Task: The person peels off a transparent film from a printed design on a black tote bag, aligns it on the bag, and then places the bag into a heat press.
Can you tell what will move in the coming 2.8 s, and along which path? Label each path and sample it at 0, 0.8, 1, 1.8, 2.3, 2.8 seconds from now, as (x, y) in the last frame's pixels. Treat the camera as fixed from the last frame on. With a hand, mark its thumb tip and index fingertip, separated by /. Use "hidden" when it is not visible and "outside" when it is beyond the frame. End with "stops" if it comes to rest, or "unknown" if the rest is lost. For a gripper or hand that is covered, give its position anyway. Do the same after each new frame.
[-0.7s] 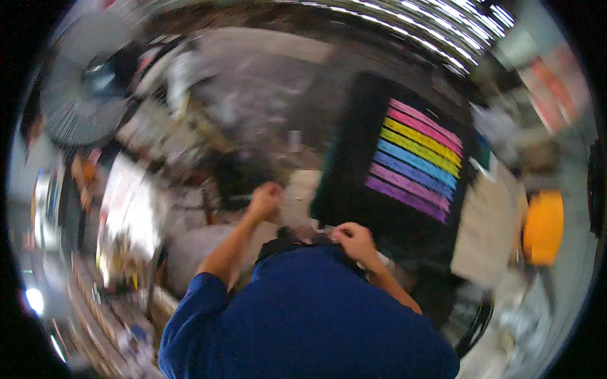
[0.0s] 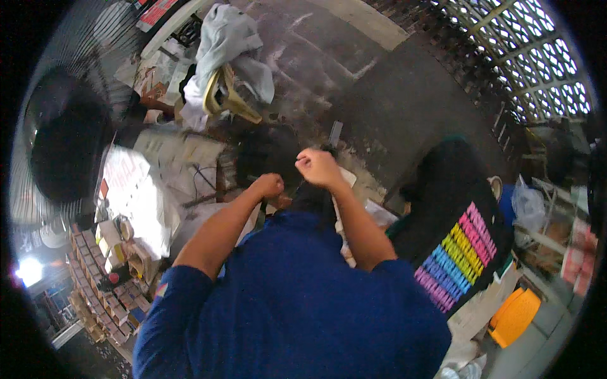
left hand: (284, 185)/(282, 184) (313, 36)/(314, 39) outside outside outside/(151, 0) (132, 12)/(133, 12)
right hand: (301, 163)/(305, 157) (362, 36)/(362, 38) (371, 18)/(372, 22) outside outside outside

